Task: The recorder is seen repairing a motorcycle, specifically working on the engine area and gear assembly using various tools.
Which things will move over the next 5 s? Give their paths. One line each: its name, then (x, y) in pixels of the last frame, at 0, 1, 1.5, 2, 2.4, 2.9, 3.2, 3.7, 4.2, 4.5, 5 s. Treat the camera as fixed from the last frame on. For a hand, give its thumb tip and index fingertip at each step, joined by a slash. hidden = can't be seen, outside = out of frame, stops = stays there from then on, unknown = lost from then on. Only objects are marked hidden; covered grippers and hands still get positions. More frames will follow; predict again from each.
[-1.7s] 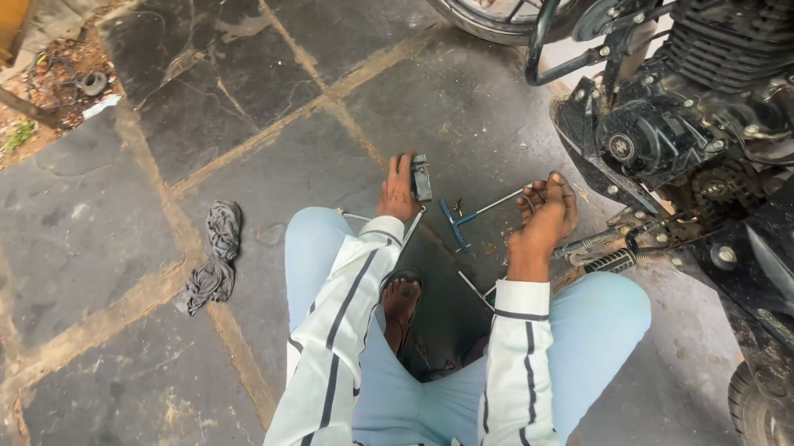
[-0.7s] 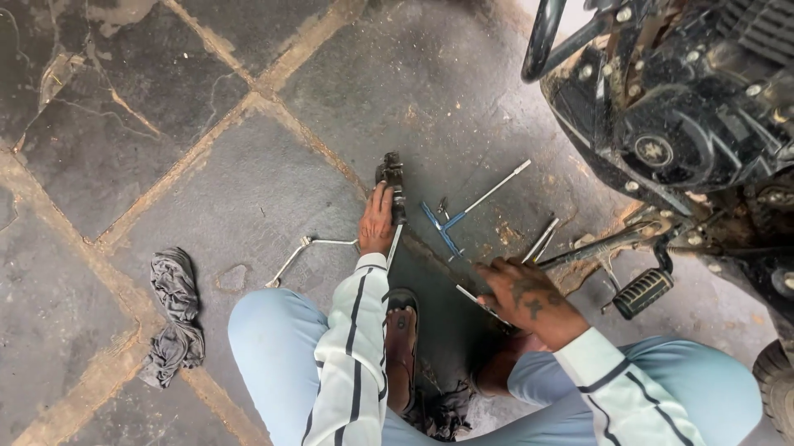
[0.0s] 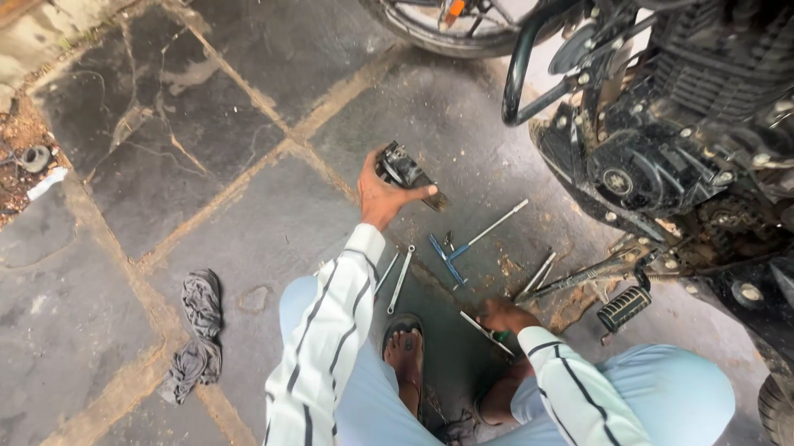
greasy black metal sprocket cover: (409, 175) (389, 145) (435, 190) (437, 188) (413, 166) (413, 155) (418, 156) (402, 163) (424, 164) (423, 161) (420, 168)
screwdriver with green handle and yellow sleeve: (499, 330) (484, 254) (495, 201) (512, 196) (517, 210) (462, 232) (462, 228) (500, 222) (505, 198) (505, 198) (511, 195)
left hand: (432, 192)/(390, 149) (418, 183)/(372, 116) (419, 224)/(383, 152) (365, 203)/(409, 171) (404, 180)/(393, 161) (439, 186)/(401, 155) (449, 194)/(398, 151) (421, 171)/(378, 142) (444, 172)/(404, 146) (444, 175)/(403, 141) (440, 181)/(404, 149)
right hand: (478, 319)/(483, 304) (469, 251)/(467, 257) (501, 192)/(487, 213) (505, 193)/(497, 208) (505, 215)/(494, 217) (459, 243)/(455, 227) (457, 239)/(454, 220) (497, 229)/(495, 212) (529, 213)/(508, 199) stops

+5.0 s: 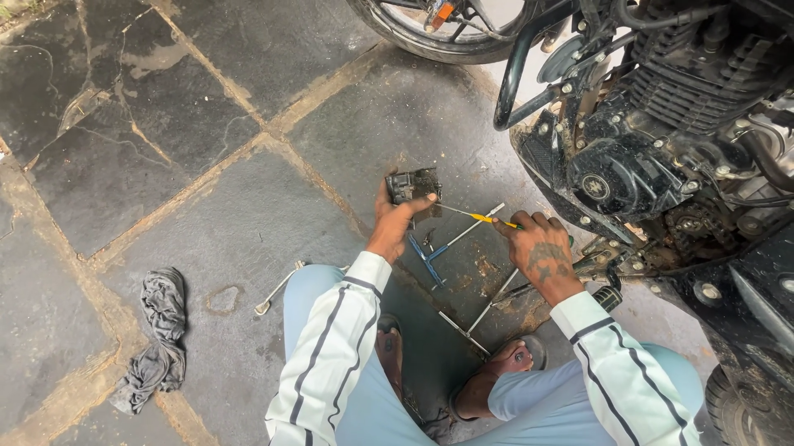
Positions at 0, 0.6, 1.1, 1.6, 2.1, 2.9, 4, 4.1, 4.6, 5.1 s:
greasy black metal sprocket cover: (413, 187) (415, 192) (389, 191) (369, 191) (449, 206) (490, 211) (601, 251) (598, 247) (573, 231) (585, 229)
screwdriver with green handle and yellow sleeve: (499, 222) (492, 225) (428, 233) (478, 233) (521, 257) (561, 262) (665, 318) (661, 311) (651, 288) (659, 293)
right hand: (515, 236)/(495, 224) (510, 240)/(487, 227) (453, 245)/(442, 237) (502, 256)/(483, 231) (531, 278)/(519, 255) (568, 265)/(563, 251) (656, 317)/(653, 309) (654, 310)/(651, 303) (645, 293)/(641, 282) (642, 295)/(637, 286)

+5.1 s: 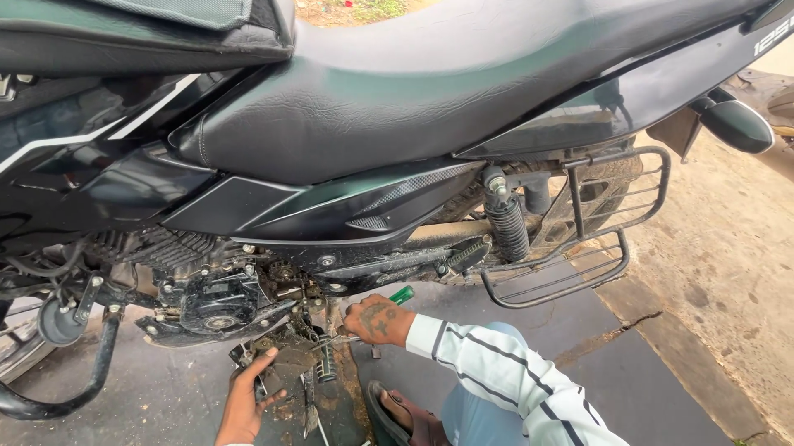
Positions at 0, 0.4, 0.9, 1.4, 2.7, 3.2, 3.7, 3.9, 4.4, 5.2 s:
greasy black metal sprocket cover: (278, 358) (274, 370) (272, 370) (271, 371) (296, 350) (291, 347) (293, 346) (288, 346) stops
screwdriver with green handle and yellow sleeve: (355, 322) (352, 329) (359, 327) (353, 332) (381, 322) (379, 325) (381, 328) (379, 322) (379, 326) (367, 324)
right hand: (350, 338)/(345, 334) (354, 337)/(354, 332) (358, 338)/(358, 335) (356, 336)/(359, 335) (381, 324)/(365, 330) (383, 322)/(361, 327) (386, 324)/(362, 329) (386, 323)/(359, 326) (383, 328)/(358, 327) (372, 325)/(351, 329)

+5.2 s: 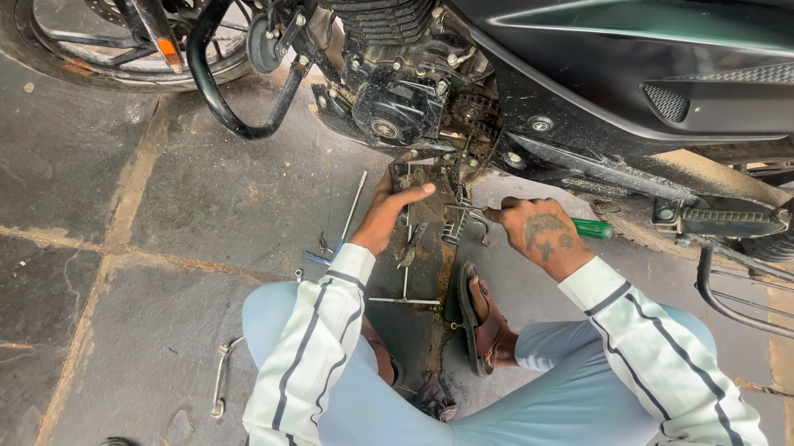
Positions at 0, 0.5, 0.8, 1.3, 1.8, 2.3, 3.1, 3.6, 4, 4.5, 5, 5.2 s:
left hand: (431, 191)/(409, 153) (429, 190)/(407, 151) (428, 189)/(408, 151) (426, 183)/(405, 154) (425, 182)/(408, 152) (426, 183)/(408, 152) (421, 187)/(406, 158) (413, 185)/(411, 172) (410, 181)/(413, 177) (412, 186)/(410, 172) (420, 181)/(405, 166) (432, 192)/(414, 155)
right hand: (515, 219)/(488, 210) (517, 220)/(487, 211) (516, 221)/(488, 213) (517, 220)/(486, 212) (518, 219)/(487, 211) (516, 220)/(488, 213) (514, 218)/(485, 206) (511, 223)/(481, 211) (513, 220)/(482, 212) (504, 212)/(475, 195) (508, 221)/(479, 208) (514, 222)/(484, 208)

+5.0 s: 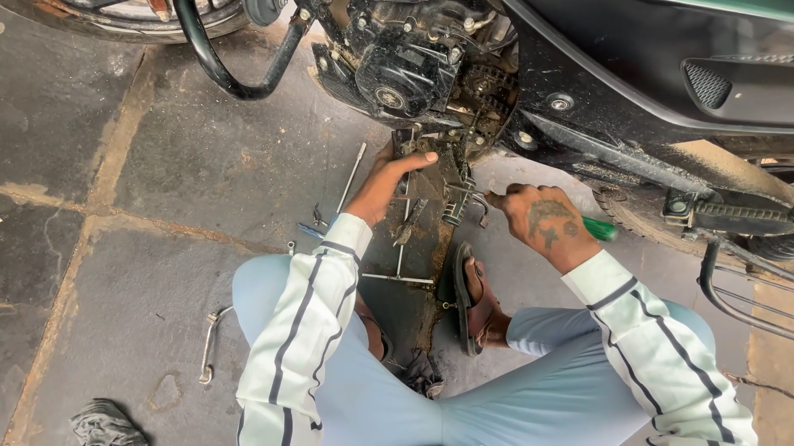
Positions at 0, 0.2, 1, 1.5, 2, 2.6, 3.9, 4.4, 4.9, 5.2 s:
greasy black metal sprocket cover: (426, 166) (429, 163) (434, 167) (432, 164) (441, 171) (440, 160) (442, 164) (438, 166) (443, 160) (429, 163)
screwdriver with green handle and yellow sleeve: (514, 204) (521, 204) (524, 214) (525, 207) (531, 215) (539, 203) (537, 213) (546, 212) (532, 210) (518, 205)
left hand: (431, 160)/(414, 143) (443, 172)/(424, 131) (444, 161)/(422, 137) (444, 157)/(418, 134) (452, 166)/(416, 133) (441, 155)/(437, 150) (437, 150)/(441, 153) (435, 151)/(444, 153) (437, 152)/(448, 154) (419, 153)/(431, 151)
right hand: (518, 207)/(488, 192) (524, 208)/(493, 191) (529, 214)/(500, 198) (528, 212)/(500, 199) (534, 217)/(502, 201) (537, 209)/(507, 194) (530, 216)/(512, 210) (538, 213)/(525, 207) (529, 214)/(506, 202) (515, 218)/(506, 211)

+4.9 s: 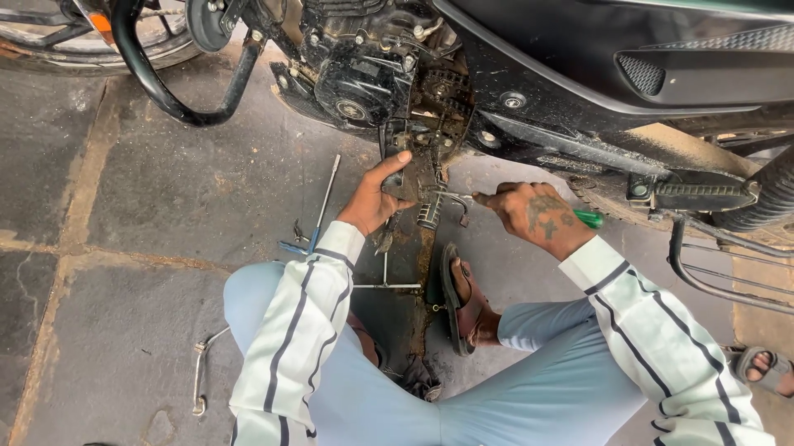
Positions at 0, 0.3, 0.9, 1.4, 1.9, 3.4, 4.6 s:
greasy black metal sprocket cover: (411, 164) (399, 167) (382, 174) (408, 166) (413, 170) (400, 172) (400, 170)
screwdriver with green handle and yellow sleeve: (502, 203) (490, 200) (467, 198) (494, 202) (500, 215) (491, 221) (488, 216)
left hand: (403, 156)/(417, 157) (387, 158)/(399, 155) (406, 144)/(418, 145) (399, 156)/(409, 155) (402, 155)/(413, 155) (377, 174)/(372, 163) (386, 173)/(384, 166)
right hand: (500, 207)/(477, 197) (488, 212)/(480, 206) (462, 228)/(458, 223) (495, 210)/(469, 196) (496, 211)/(475, 205) (487, 231)/(468, 208) (488, 224)/(465, 206)

